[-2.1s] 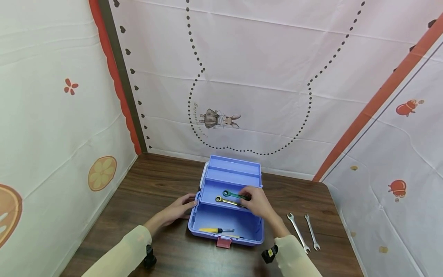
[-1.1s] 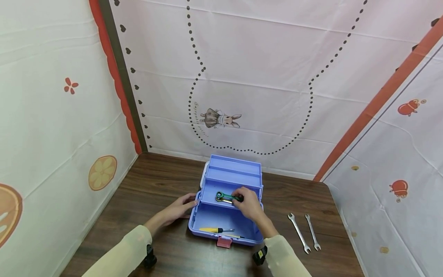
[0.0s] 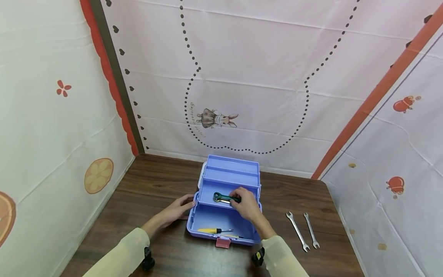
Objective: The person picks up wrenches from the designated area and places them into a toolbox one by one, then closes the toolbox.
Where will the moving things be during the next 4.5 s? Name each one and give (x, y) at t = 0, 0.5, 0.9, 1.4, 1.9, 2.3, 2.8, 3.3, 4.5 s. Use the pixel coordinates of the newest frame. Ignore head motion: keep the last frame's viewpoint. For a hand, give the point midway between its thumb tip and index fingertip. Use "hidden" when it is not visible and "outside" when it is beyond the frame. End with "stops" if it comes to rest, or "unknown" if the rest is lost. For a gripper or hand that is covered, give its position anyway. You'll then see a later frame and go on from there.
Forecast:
right hand: (227, 200) (227, 200) (227, 200) (227, 200) (227, 200) (227, 198) (229, 196) (239, 197) (286, 208)

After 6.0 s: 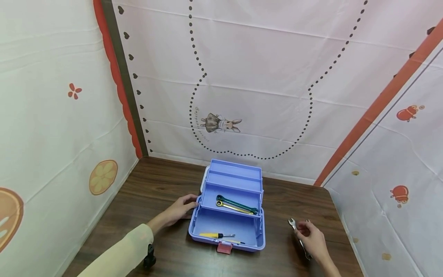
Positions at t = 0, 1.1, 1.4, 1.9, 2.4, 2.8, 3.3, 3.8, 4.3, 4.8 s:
large silver open-end wrench: (300, 238) (297, 235) (296, 234) (293, 232) (294, 236) (294, 235) (293, 236) (295, 233) (295, 230) (291, 220)
right hand: (295, 229) (291, 232) (290, 232) (287, 230) (294, 239) (292, 239) (292, 238) (292, 236) (291, 232) (288, 222)

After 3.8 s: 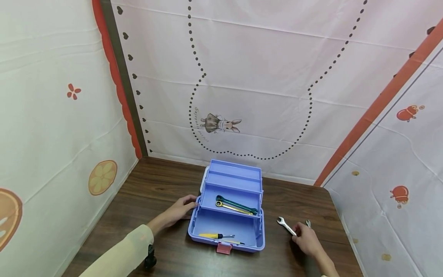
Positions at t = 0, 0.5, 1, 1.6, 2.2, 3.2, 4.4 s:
large silver open-end wrench: (295, 234) (295, 231) (291, 220) (280, 213) (262, 209) (237, 204) (235, 205)
right hand: (291, 236) (291, 232) (288, 222) (277, 215) (257, 211) (234, 207) (232, 208)

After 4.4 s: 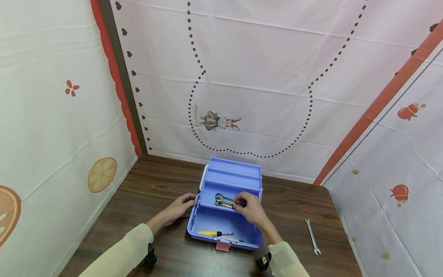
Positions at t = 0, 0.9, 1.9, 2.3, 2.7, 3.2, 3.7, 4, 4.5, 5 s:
right hand: (231, 206) (231, 207) (231, 206) (234, 204) (248, 205) (270, 208) (291, 212) (301, 216) (311, 223) (313, 229)

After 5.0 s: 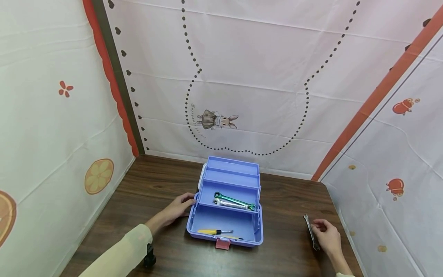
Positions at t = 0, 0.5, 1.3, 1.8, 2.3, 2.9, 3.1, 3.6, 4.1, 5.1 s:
small silver open-end wrench: (311, 232) (310, 231) (308, 230) (308, 231) (308, 230) (308, 230) (308, 230) (309, 229) (309, 229) (303, 224)
right hand: (312, 225) (309, 227) (306, 230) (307, 231) (307, 232) (307, 231) (307, 231) (307, 232) (307, 232) (301, 225)

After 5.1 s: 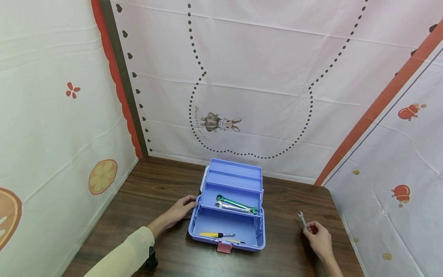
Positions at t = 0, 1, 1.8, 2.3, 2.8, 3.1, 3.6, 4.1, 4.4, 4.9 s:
small silver open-end wrench: (307, 229) (271, 203) (247, 199) (242, 199) (235, 202) stops
right hand: (304, 230) (265, 203) (240, 200) (233, 201) (230, 204) (230, 205) (230, 205) (253, 204) (265, 200) (266, 195)

